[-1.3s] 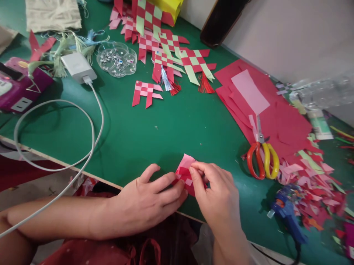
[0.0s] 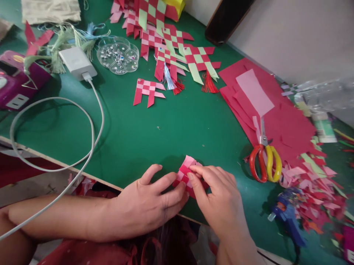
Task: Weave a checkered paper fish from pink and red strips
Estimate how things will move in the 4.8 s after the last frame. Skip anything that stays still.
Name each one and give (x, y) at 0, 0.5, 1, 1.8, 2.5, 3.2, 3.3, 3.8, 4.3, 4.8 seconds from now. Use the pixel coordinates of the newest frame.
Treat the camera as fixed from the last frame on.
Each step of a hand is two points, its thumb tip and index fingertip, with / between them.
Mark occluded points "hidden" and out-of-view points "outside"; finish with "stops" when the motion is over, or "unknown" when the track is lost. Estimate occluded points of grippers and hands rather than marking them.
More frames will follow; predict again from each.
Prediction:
pink and red half-woven paper fish: (187, 175) (188, 175) (188, 176) (188, 177) (187, 179) (191, 179) (191, 179) (191, 181) (195, 181) (193, 179)
left hand: (174, 203)/(186, 196) (172, 204)/(187, 197) (173, 203)/(186, 196) (174, 206)/(186, 194) (174, 205)/(185, 195) (175, 206)/(186, 196) (174, 204)/(186, 195) (181, 207)/(194, 191) (184, 197)/(192, 189) (179, 199)/(190, 189)
right hand: (191, 174)/(190, 170) (192, 174)/(190, 175) (193, 172)/(192, 176) (182, 169)/(182, 156) (191, 171)/(185, 169) (204, 187)/(204, 175) (204, 187)/(205, 177) (207, 185)/(205, 183) (209, 189)/(208, 191) (201, 193)/(201, 197)

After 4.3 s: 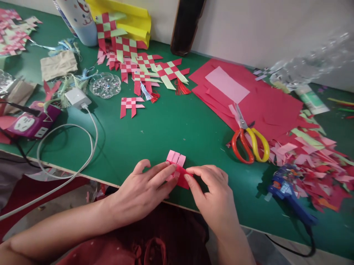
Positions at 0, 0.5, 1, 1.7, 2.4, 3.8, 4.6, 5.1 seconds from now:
left hand: (168, 183)/(177, 177) (165, 186)/(175, 177) (166, 188)/(171, 182) (164, 189)/(172, 181) (164, 189)/(169, 184) (164, 188)/(171, 183) (162, 184)/(177, 174) (160, 183)/(175, 175)
right hand: (188, 174)/(188, 175) (179, 177)/(178, 180) (181, 157)/(177, 149) (177, 159)/(176, 158) (178, 155)/(175, 158) (180, 167)/(173, 165) (181, 176)/(174, 174) (178, 182)/(170, 175)

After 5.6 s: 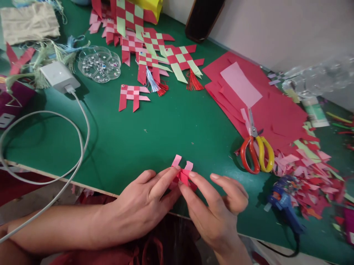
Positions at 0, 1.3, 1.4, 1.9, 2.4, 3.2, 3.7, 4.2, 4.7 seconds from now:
right hand: (188, 187)/(179, 185) (188, 183)/(181, 181) (187, 184)/(180, 182) (191, 184)/(190, 181) (185, 185)/(185, 174) (198, 170)/(193, 174) (192, 182)/(188, 184) (194, 179)/(193, 183) (191, 188)/(188, 189)

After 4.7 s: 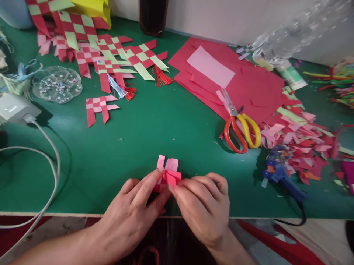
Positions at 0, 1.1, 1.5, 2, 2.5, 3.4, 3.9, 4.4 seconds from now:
right hand: (178, 186)/(174, 188) (175, 179)/(176, 184) (171, 169)/(168, 173) (169, 174)/(169, 177) (172, 173)/(169, 176) (171, 178)/(170, 180) (171, 186)/(164, 187) (171, 173)/(170, 173)

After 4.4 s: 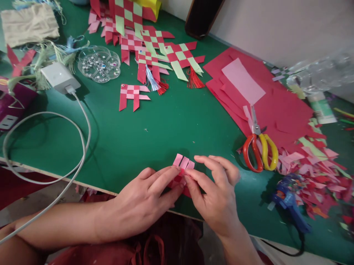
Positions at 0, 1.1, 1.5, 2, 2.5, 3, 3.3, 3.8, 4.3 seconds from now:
pink and red half-woven paper fish: (183, 174) (185, 176) (184, 175) (183, 176) (180, 177) (182, 177) (183, 178) (186, 181) (181, 182)
left hand: (170, 193)/(183, 183) (171, 199)/(184, 186) (171, 197)/(184, 185) (171, 197)/(183, 185) (168, 193)/(177, 171) (175, 190)/(176, 174) (174, 187)/(177, 174) (174, 189)/(177, 176) (174, 195)/(177, 181)
right hand: (188, 174)/(187, 173) (197, 171)/(193, 168) (190, 178)/(189, 173) (190, 180)/(188, 171) (187, 184)/(183, 173) (186, 187)/(188, 171) (186, 194)/(193, 176) (192, 193)/(196, 177) (169, 211)/(178, 184)

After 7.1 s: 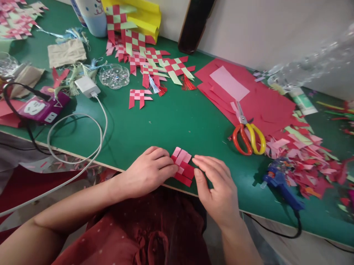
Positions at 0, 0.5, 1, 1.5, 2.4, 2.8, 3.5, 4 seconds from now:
left hand: (174, 174)/(177, 170) (179, 165)/(177, 165) (177, 163)/(176, 161) (175, 165)/(177, 165) (176, 163)/(176, 165) (175, 164)/(176, 166) (176, 163)/(184, 158) (176, 163)/(181, 161)
right hand: (197, 171)/(191, 161) (188, 158)/(187, 152) (189, 157)/(186, 154) (194, 159)/(189, 153) (189, 153)/(186, 151) (190, 152)/(185, 146) (189, 152)/(187, 155) (200, 157)/(195, 151)

